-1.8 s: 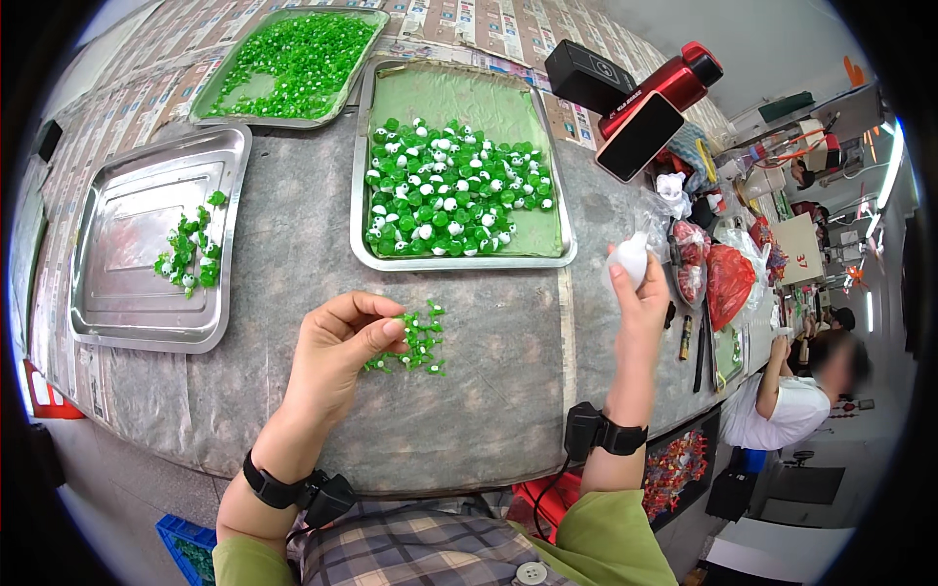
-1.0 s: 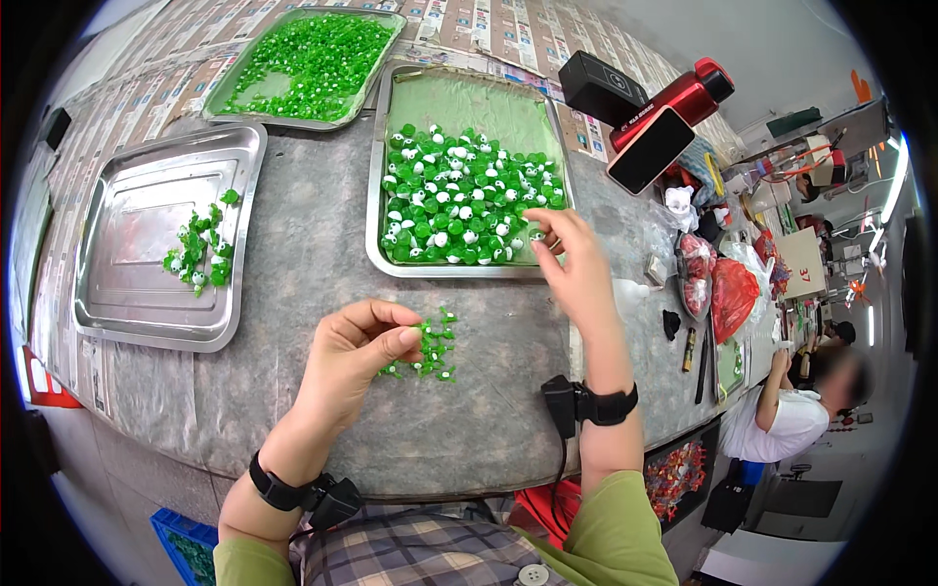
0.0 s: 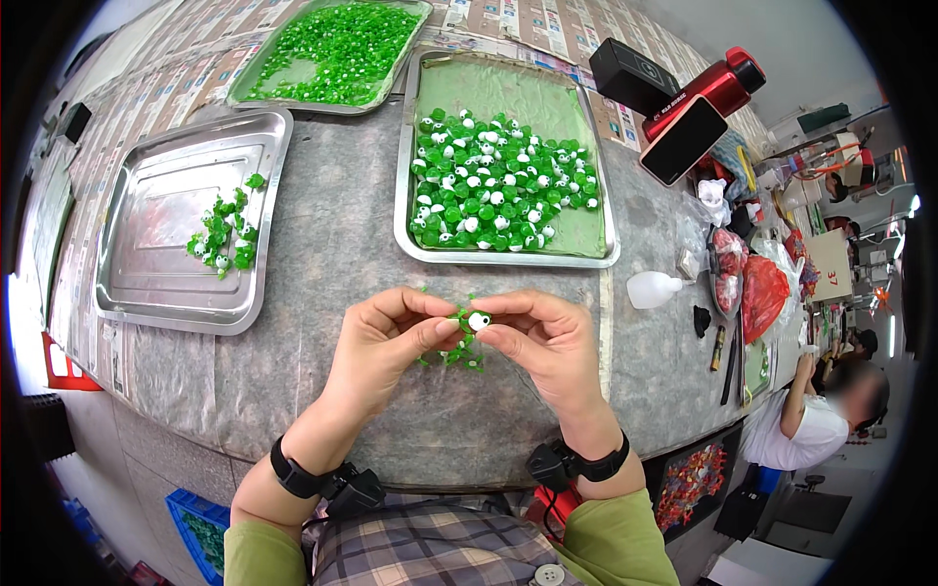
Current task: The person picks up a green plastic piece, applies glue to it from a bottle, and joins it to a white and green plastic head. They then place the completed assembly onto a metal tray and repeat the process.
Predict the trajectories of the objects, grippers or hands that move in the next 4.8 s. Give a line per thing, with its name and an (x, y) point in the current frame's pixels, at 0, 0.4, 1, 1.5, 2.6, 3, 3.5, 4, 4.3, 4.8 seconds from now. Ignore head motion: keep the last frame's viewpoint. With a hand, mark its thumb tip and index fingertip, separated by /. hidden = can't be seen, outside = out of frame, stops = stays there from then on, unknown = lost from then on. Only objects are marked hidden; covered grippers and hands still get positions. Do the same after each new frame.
white plastic glue bottle: (651, 290) (651, 290) (651, 290) (651, 290) (651, 290) (670, 284) (623, 329) (581, 349) (597, 346) (599, 348)
small green plastic body piece: hidden hidden hidden hidden (422, 303) (438, 309) (453, 317) (451, 322) (454, 320) (448, 313)
left hand: (446, 323)/(449, 312) (450, 338)/(449, 327) (454, 343)/(451, 331) (277, 232)/(248, 205) (421, 311)/(425, 299) (430, 310)/(433, 301) (438, 320)/(444, 310) (439, 320)/(445, 315) (436, 318)/(443, 319) (441, 319)/(439, 306)
right hand: (485, 336)/(479, 305) (480, 337)/(472, 308) (482, 334)/(465, 311) (506, 308)/(509, 306) (721, 290)/(721, 285) (662, 286)/(665, 269) (626, 379)/(654, 299) (551, 389)/(611, 316) (568, 386)/(621, 314) (603, 379)/(631, 319)

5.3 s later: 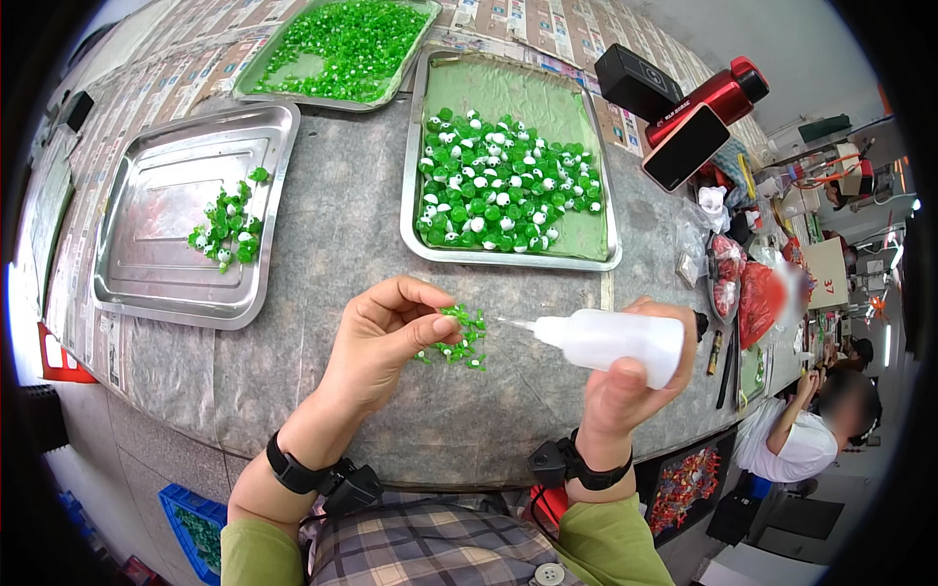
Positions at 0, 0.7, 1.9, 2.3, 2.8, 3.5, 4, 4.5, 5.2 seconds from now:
white plastic glue bottle: (616, 341) (652, 295) stops
small green plastic body piece: (453, 312) (442, 305) (422, 312) (421, 308) (445, 306) (460, 317) (463, 320) (461, 330) (294, 223)
white and green plastic head: hidden hidden (456, 306) (458, 312) (481, 303) (479, 320) (482, 322) (475, 329) (304, 216)
left hand: (447, 321)/(445, 303) (436, 310)/(437, 296) (417, 307)/(412, 299) (417, 305)/(412, 296) (431, 310)/(429, 296) (447, 322)/(447, 308) (447, 326)/(448, 314) (451, 337)/(450, 326) (300, 240)/(290, 229)
right hand: (606, 370)/(637, 317) (690, 278)/(712, 268) (462, 320)/(454, 296) (467, 324)/(460, 302) (489, 320)/(483, 295) (489, 331)/(483, 306) (495, 332)/(488, 306) (489, 333)/(474, 306) (500, 323)/(502, 309)

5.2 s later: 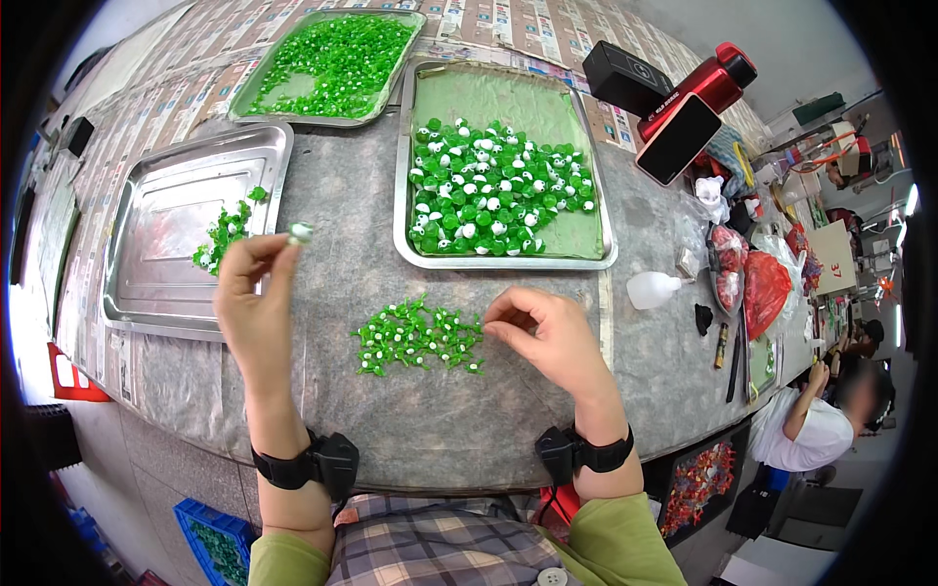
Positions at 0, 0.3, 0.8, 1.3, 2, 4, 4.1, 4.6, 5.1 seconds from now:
white plastic glue bottle: (651, 290) (651, 290) (651, 290) (651, 290) (653, 290) (588, 335) (579, 335) (632, 313) (656, 293)
small green plastic body piece: hidden hidden (485, 309) (469, 321) (423, 302) (448, 318) stops
left hand: (298, 255)/(288, 245) (331, 259)/(317, 232) (426, 309)/(432, 301) (449, 322)/(464, 321) (409, 299)/(428, 292) (436, 320)/(439, 310) stops
right hand: (496, 327)/(498, 312) (483, 330)/(490, 316) (489, 317)/(494, 309) (483, 329)/(490, 318) (649, 293)/(665, 276) (581, 367)/(618, 311) (574, 367)/(609, 312) (641, 327)/(658, 286) (660, 286)/(677, 269)

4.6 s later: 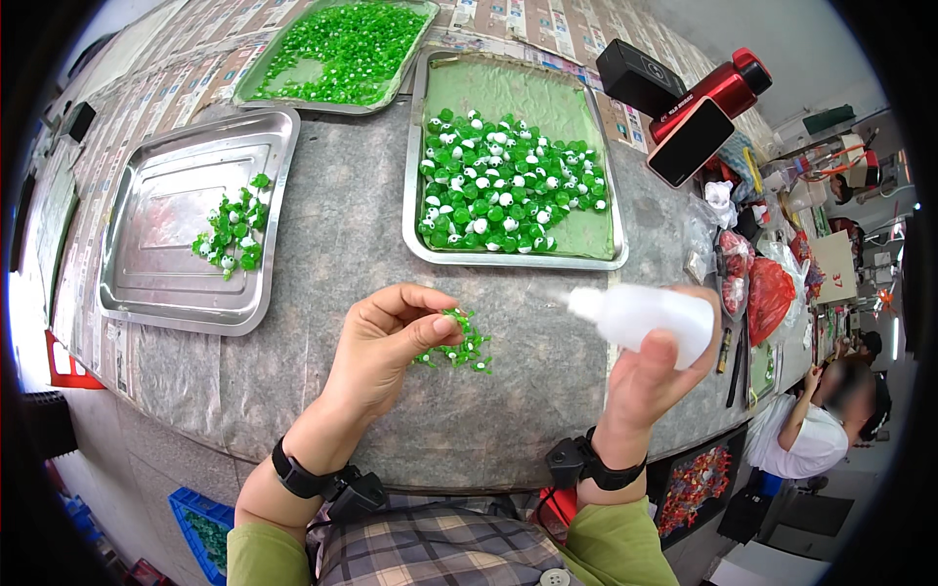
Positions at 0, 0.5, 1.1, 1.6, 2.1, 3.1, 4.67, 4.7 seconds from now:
white plastic glue bottle: (649, 319) (661, 296) stops
small green plastic body piece: (454, 315) (450, 313) (444, 312) (464, 323) (459, 318) (466, 340) hidden hidden
white and green plastic head: hidden hidden (546, 244) (491, 310) (482, 324) (478, 338) hidden hidden
right hand: (656, 332)/(669, 291) (664, 288)/(682, 271) (555, 249)/(560, 242) (500, 319)/(495, 296) (492, 334)/(491, 306) (488, 342)/(471, 320) (710, 289)/(731, 280) (710, 288)/(731, 280)

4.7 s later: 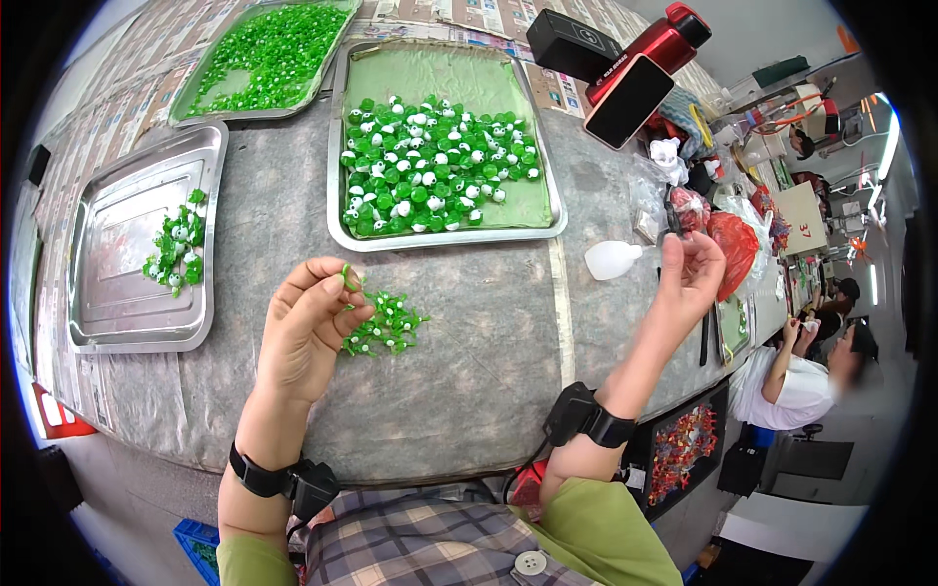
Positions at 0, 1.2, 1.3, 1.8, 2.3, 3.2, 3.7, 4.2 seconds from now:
white plastic glue bottle: (611, 259) (519, 316) (513, 316) (517, 308) (515, 319) (615, 257) stops
small green plastic body piece: (349, 277) (389, 304) (389, 304) (389, 302) (387, 305) (377, 299) (373, 288) (388, 301)
white and green plastic head: hidden hidden hidden hidden hidden hidden (505, 195) (424, 285)
left hand: (336, 281)/(344, 268) (371, 305)/(378, 297) unknown
right hand: (661, 243)/(685, 233) (478, 365)/(543, 279) (476, 362)/(540, 280) (485, 356)/(551, 273) (500, 357)/(550, 284) (612, 255)/(626, 234) (511, 200)/(520, 190) (433, 296)/(420, 265)

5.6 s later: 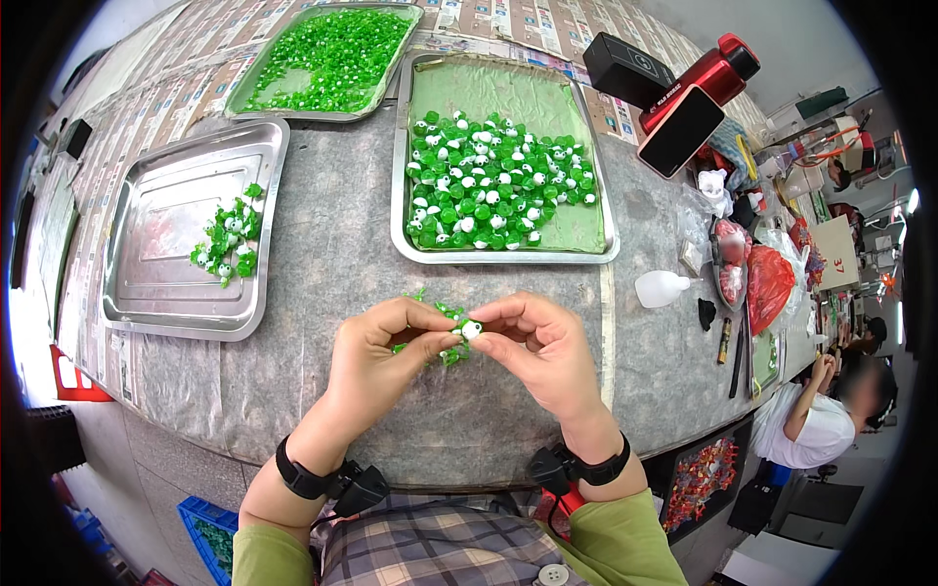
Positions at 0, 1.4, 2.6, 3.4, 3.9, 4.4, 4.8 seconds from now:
white plastic glue bottle: (660, 289) (660, 289) (662, 286) (594, 340) (568, 337) (597, 332) (578, 333)
small green plastic body piece: (457, 331) (315, 245) hidden hidden hidden hidden hidden
white and green plastic head: (472, 330) (323, 233) hidden hidden hidden hidden hidden
left hand: (450, 339)/(449, 328) (317, 258)/(306, 251) (426, 311)/(431, 299) (432, 317)/(436, 318) (433, 318)/(439, 322) (433, 317)/(438, 320) (431, 316)/(432, 302)
right hand: (481, 339)/(476, 314) (497, 316)/(498, 303) (648, 291)/(664, 273) (581, 377)/(619, 309) (546, 369)/(591, 312) (588, 360)/(616, 307) (564, 360)/(601, 312)

